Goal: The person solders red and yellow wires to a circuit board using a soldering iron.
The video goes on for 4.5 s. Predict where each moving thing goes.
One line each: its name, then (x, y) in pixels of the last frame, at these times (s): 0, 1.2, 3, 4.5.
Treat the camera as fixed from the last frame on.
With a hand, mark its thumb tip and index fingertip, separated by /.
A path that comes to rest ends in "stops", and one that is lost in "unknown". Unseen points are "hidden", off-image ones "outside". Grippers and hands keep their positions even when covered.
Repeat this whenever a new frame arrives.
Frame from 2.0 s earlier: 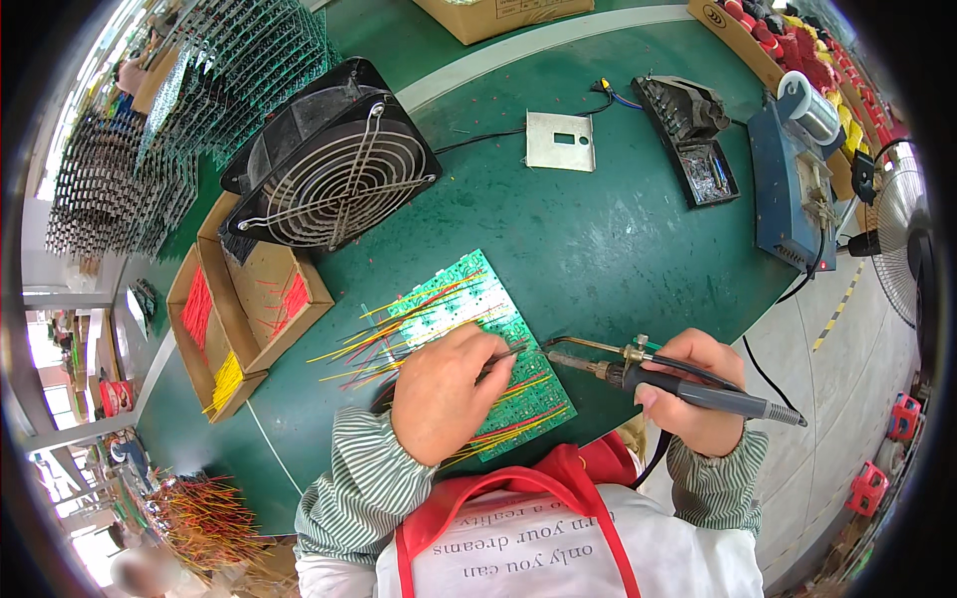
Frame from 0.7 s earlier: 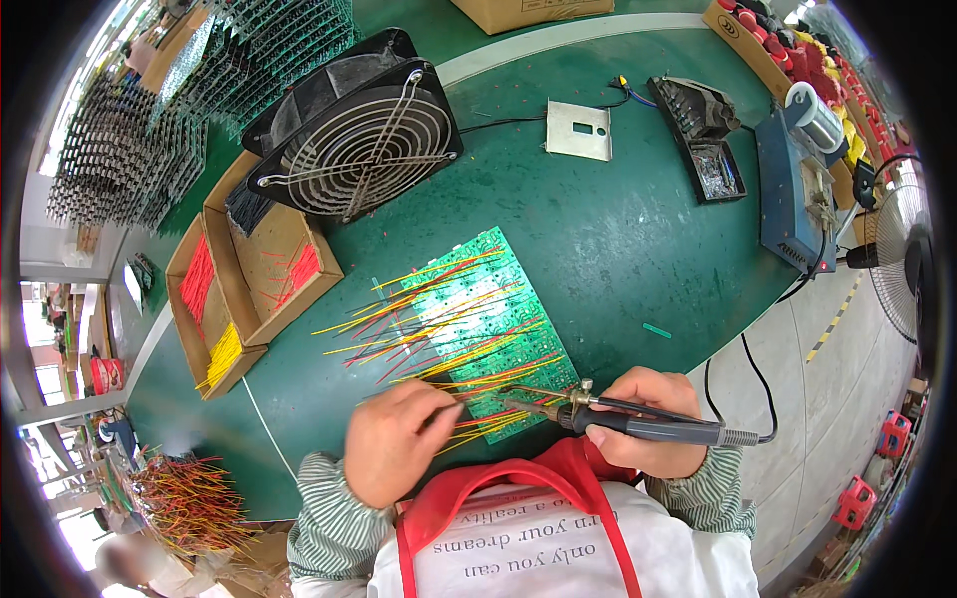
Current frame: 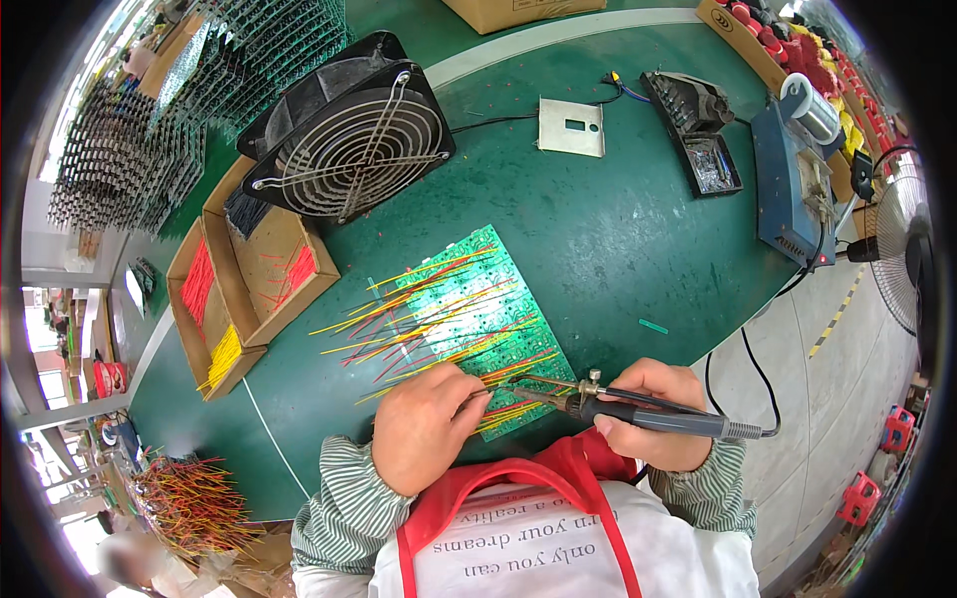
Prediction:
grey soldering iron with solder feeder: (628, 414) hidden (683, 400) (636, 397)
small bunch of black wires: (474, 395) (496, 384) (519, 370) hidden
left hand: (485, 399)/(477, 393) (509, 387)/(498, 380) (525, 375)/(519, 372) (378, 394)/(371, 391)

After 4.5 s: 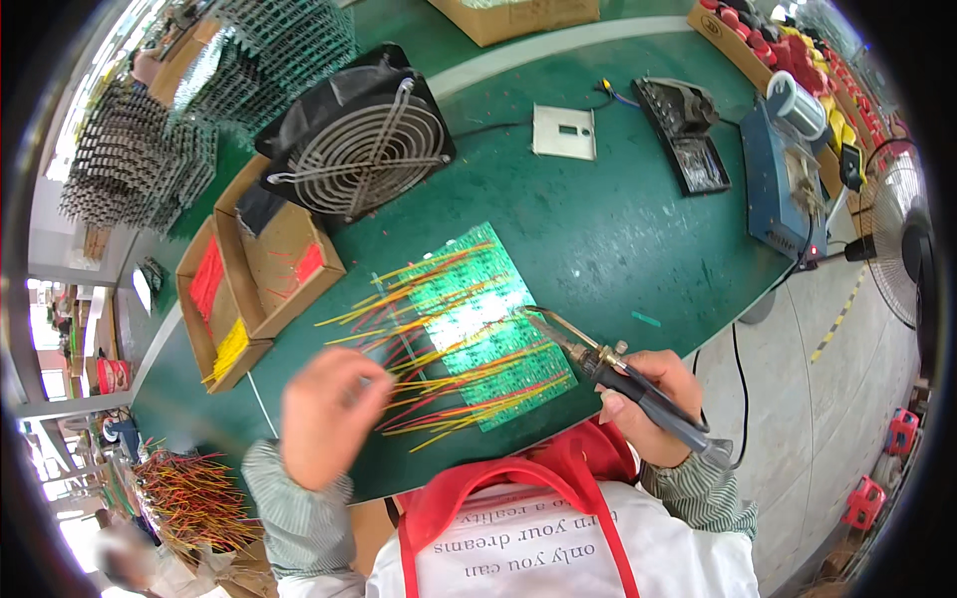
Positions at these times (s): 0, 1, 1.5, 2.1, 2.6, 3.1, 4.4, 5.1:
grey soldering iron with solder feeder: (630, 386) (565, 360) (592, 370) (639, 405) (617, 424) (614, 418) (658, 409) (666, 400)
small bunch of black wires: hidden (280, 203) (278, 218) (421, 386) (458, 399) (459, 402) (494, 385) (520, 377)
left hand: (383, 383)/(376, 380) (279, 210)/(277, 210) (273, 220)/(267, 218) (436, 392)/(428, 386) (476, 403)/(466, 402) (476, 404)/(467, 398) (503, 388)/(494, 386) (523, 382)/(516, 379)
right hand: (597, 404)/(614, 375) (544, 384)/(562, 342) (564, 391)/(586, 352) (613, 418)/(633, 385) (590, 431)/(607, 410) (587, 427)/(604, 407) (630, 417)/(648, 397) (640, 409)/(655, 388)

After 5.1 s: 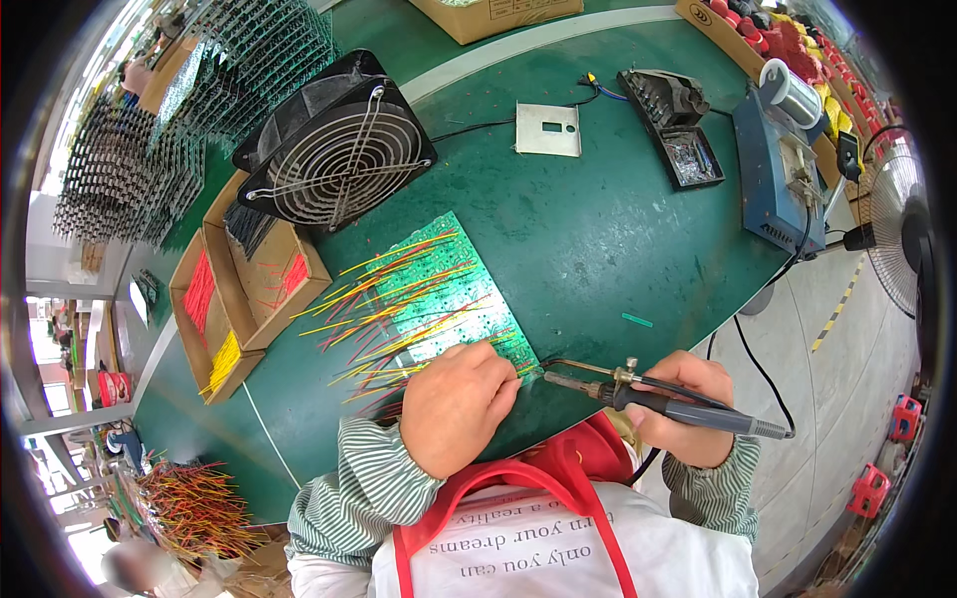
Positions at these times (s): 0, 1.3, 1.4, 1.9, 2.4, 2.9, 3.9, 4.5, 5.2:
grey soldering iron with solder feeder: (658, 404) (587, 336) (581, 332) (541, 373) (550, 393) (539, 342) (526, 317) (522, 314) (549, 314)
small bunch of short red wires: hidden (302, 272) (301, 270) (269, 271) (303, 348) (458, 390) (384, 314) (388, 316) (344, 300)
left hand: (511, 386)/(503, 384) (309, 271)/(302, 271) (306, 269)/(300, 268) (275, 274)/(281, 269) (313, 344)/(317, 339) (442, 401)/(453, 386) (397, 315)/(394, 315) (402, 317)/(396, 311) (362, 309)/(359, 303)
right hand: (631, 413)/(647, 391) (566, 350)/(584, 325) (559, 350)/(579, 325) (522, 392)/(534, 353) (527, 408)/(535, 369) (500, 371)/(514, 322) (496, 332)/(508, 307) (489, 329)/(502, 302) (521, 325)/(533, 303)

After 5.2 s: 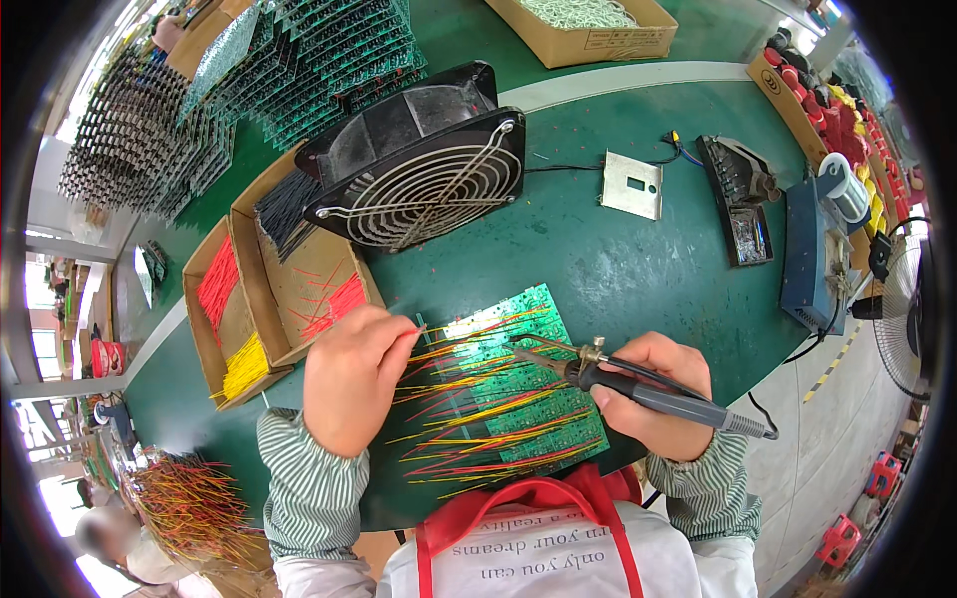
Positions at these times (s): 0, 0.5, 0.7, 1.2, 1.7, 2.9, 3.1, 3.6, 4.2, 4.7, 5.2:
grey soldering iron with solder feeder: (625, 386) (623, 382) (622, 381) (623, 378) (651, 374) (668, 363) (670, 363) (676, 363) (629, 418) (606, 417) (635, 415)
small bunch of short red wires: (404, 335) (470, 345) (469, 345) (467, 346) (494, 336) (523, 320) (524, 321) (522, 319) (453, 396) (455, 394) (451, 378)
left hand: (423, 347)/(419, 340) (481, 349)/(471, 346) (480, 349)/(470, 350) (481, 350)/(469, 346) (503, 340)/(491, 337) (533, 325)/(522, 320) (533, 325)/(522, 320) (532, 324)/(521, 319) (468, 398)/(461, 393) (469, 396)/(460, 390) (459, 388)/(455, 379)
right hand: (597, 393)/(611, 373) (594, 388)/(608, 368) (593, 388)/(607, 366) (593, 385)/(609, 364) (620, 378)/(634, 357) (641, 369)/(655, 348) unknown

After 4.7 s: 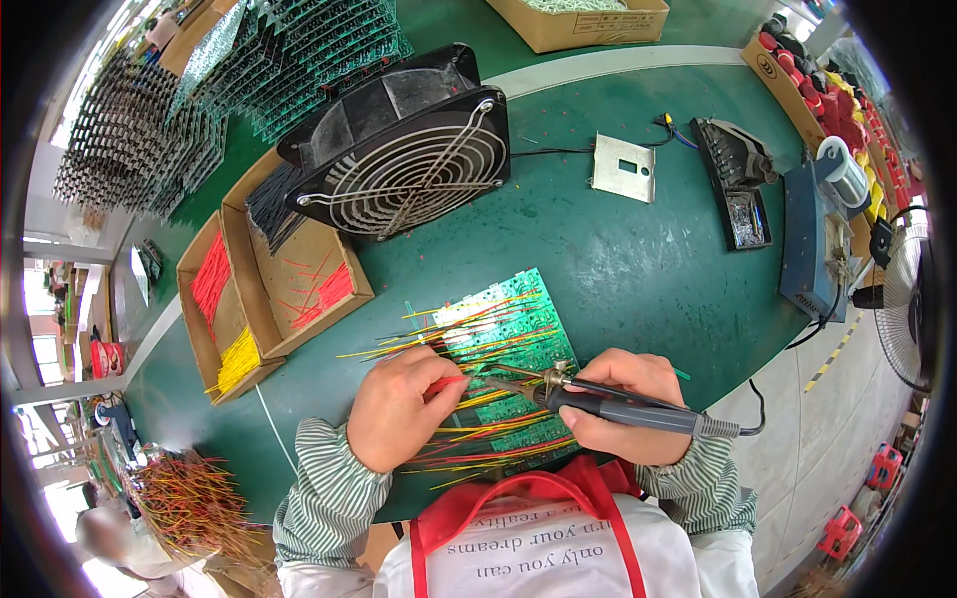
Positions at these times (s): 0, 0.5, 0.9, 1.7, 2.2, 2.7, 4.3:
grey soldering iron with solder feeder: (598, 405) (629, 403) (628, 400) (656, 393) (662, 393) (679, 388) (612, 443)
small bunch of short red wires: (446, 383) (440, 367) (474, 369) (504, 363) (503, 359) (529, 347) (463, 414)
left hand: (460, 385)/(451, 379) (448, 377)/(445, 368) (482, 374)/(474, 367) (504, 363)/(496, 359) (508, 364)/(501, 359) (532, 354)/(524, 348) (475, 416)/(464, 411)
right hand: (567, 412)/(581, 393) (600, 411)/(615, 388) (600, 408)/(613, 385) (629, 399)/(641, 380) (632, 399)/(646, 377) (652, 393)/(666, 373) (580, 451)/(595, 427)

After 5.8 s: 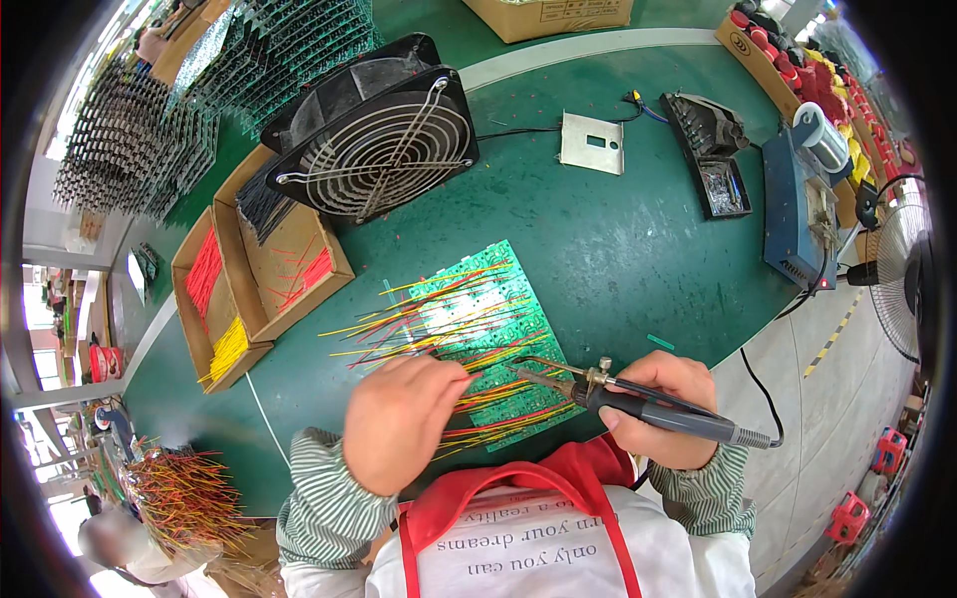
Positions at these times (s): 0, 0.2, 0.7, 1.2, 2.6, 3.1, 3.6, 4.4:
grey soldering iron with solder feeder: (634, 407) (622, 405) (615, 402) (637, 401) (635, 383) (632, 388) (662, 387) (670, 392)
small bunch of short red wires: (461, 380) (464, 376) (468, 376) (457, 362) hidden hidden (500, 346) (497, 345)
left hand: (454, 381)/(448, 373) (472, 381)/(465, 374) (474, 380)/(465, 376) (471, 370)/(465, 366) (450, 338)/(444, 333) (439, 348)/(438, 329) (509, 351)/(500, 345) (501, 351)/(494, 347)
right hand: (605, 414)/(621, 389) (596, 413)/(612, 390) (587, 408)/(603, 388) (608, 408)/(625, 388) (608, 394)/(614, 370) (601, 404)/(607, 379) (633, 391)/(646, 370) (642, 397)/(658, 375)

